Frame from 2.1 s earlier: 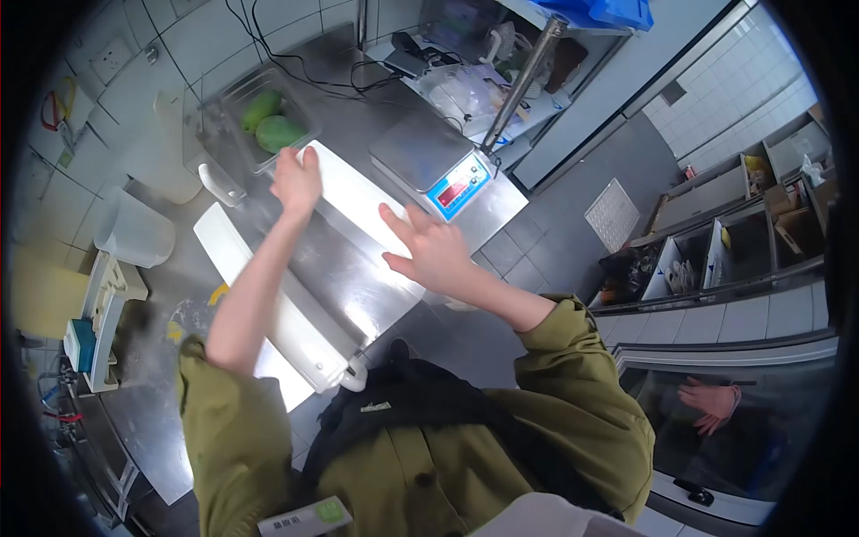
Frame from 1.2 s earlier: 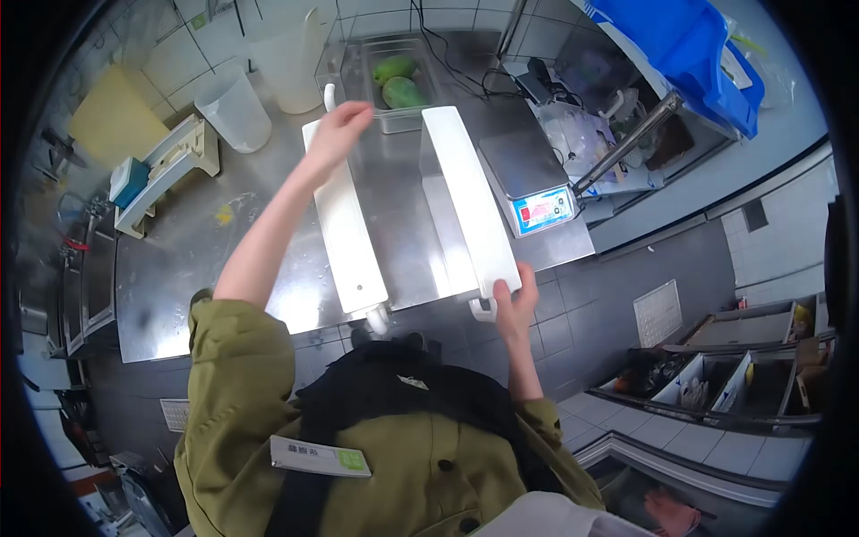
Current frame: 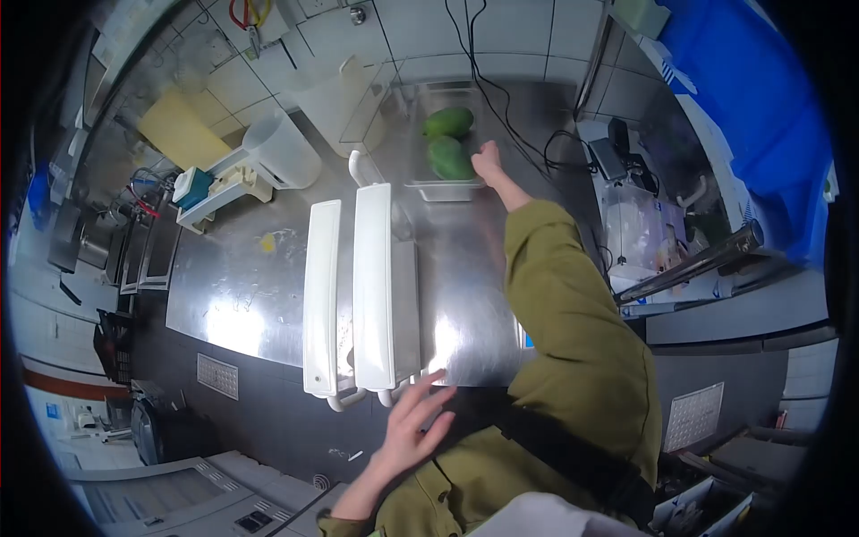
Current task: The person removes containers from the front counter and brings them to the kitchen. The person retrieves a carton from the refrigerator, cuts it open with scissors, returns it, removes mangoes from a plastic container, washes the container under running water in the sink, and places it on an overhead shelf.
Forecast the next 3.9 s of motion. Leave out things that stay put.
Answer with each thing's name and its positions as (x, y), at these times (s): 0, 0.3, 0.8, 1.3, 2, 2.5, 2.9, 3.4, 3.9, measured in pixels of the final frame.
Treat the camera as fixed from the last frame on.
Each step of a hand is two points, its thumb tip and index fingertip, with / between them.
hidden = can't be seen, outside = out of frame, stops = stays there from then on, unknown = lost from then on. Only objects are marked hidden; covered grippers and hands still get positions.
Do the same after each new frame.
clear rectangular plastic container: (447, 142) (490, 167) (620, 445) (709, 400) (740, 354) (751, 351) (731, 382) (551, 498) (287, 515)
smaller bright green mango: (447, 122) (478, 127) (624, 404) (708, 365) (729, 319) (748, 284) (746, 220) hidden hidden
larger dull green mango: (450, 157) (495, 177) (608, 462) (729, 392) hidden hidden hidden hidden hidden
left hand: (449, 409)/(451, 384) (473, 348)/(466, 327) (577, 463)/(566, 457) (679, 416)/(676, 406) (717, 385)/(717, 380) (727, 377)/(726, 372) (706, 412)/(704, 409) outside (310, 532)/outside
right hand: (473, 155)/(483, 146) (534, 186)/(538, 172) (632, 453)/(657, 420) (729, 389)/(733, 351) (735, 320)/(736, 293) (763, 272)/(746, 262) (760, 228)/(739, 235) (595, 449)/(596, 445) (314, 493)/(317, 485)

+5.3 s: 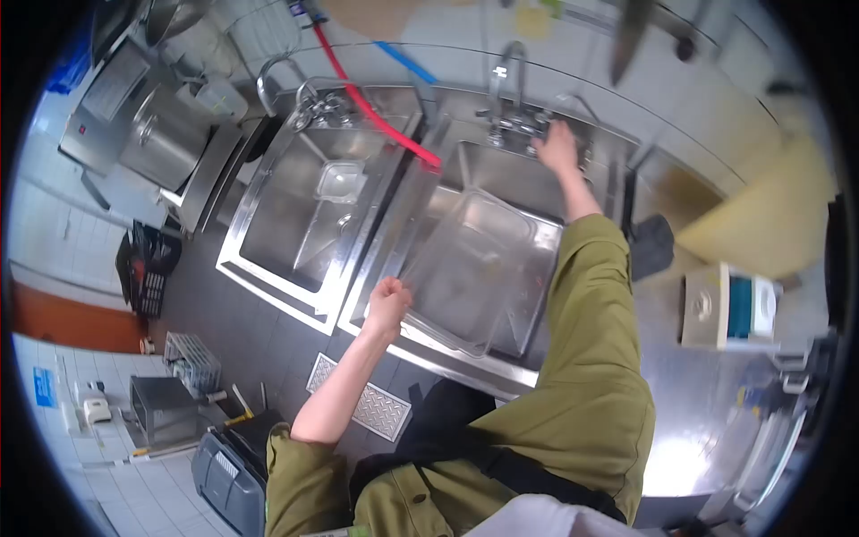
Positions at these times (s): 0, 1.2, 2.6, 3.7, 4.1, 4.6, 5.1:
clear rectangular plastic container: (470, 268) (501, 218) (463, 196) (501, 208) (484, 238) (484, 192) (485, 237)
left hand: (412, 295)/(401, 291) (461, 248)/(450, 269) (419, 241)/(418, 218) (470, 186)/(476, 202) (467, 183)/(459, 199) (460, 205)/(448, 208) (475, 229)/(465, 242)
right hand: (536, 141)/(554, 127) (522, 135)/(532, 138) (514, 157)/(514, 160) (514, 146)/(529, 147) (533, 161)/(543, 171) (520, 132)/(519, 131) (545, 133)/(561, 136)

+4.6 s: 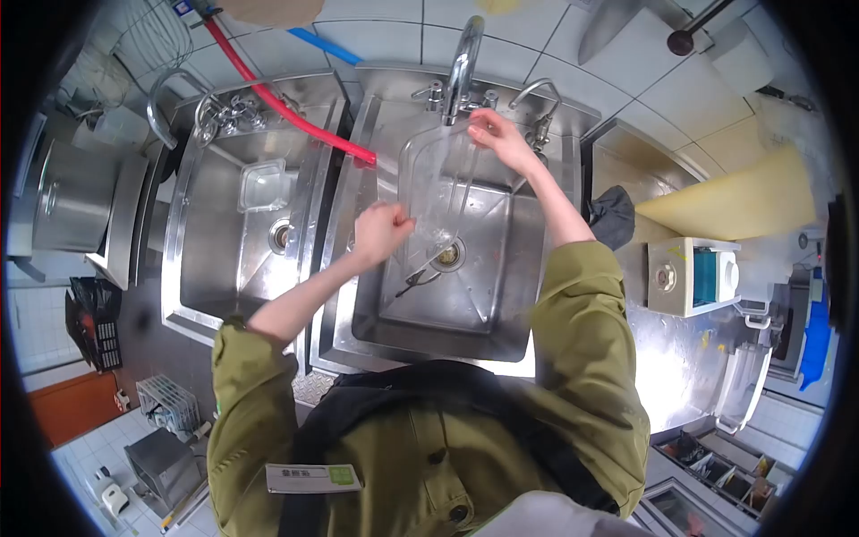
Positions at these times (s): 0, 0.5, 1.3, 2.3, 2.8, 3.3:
clear rectangular plastic container: (436, 195) (444, 244) (471, 295) hidden hidden hidden
left hand: (414, 219)/(400, 224) (434, 240)/(425, 256) (414, 314)/(409, 310) (228, 362)/(208, 335) (223, 368)/(204, 355) (272, 389)/(247, 360)
right hand: (475, 123)/(471, 117) (498, 113)/(515, 115) (551, 321)/(560, 293) unknown

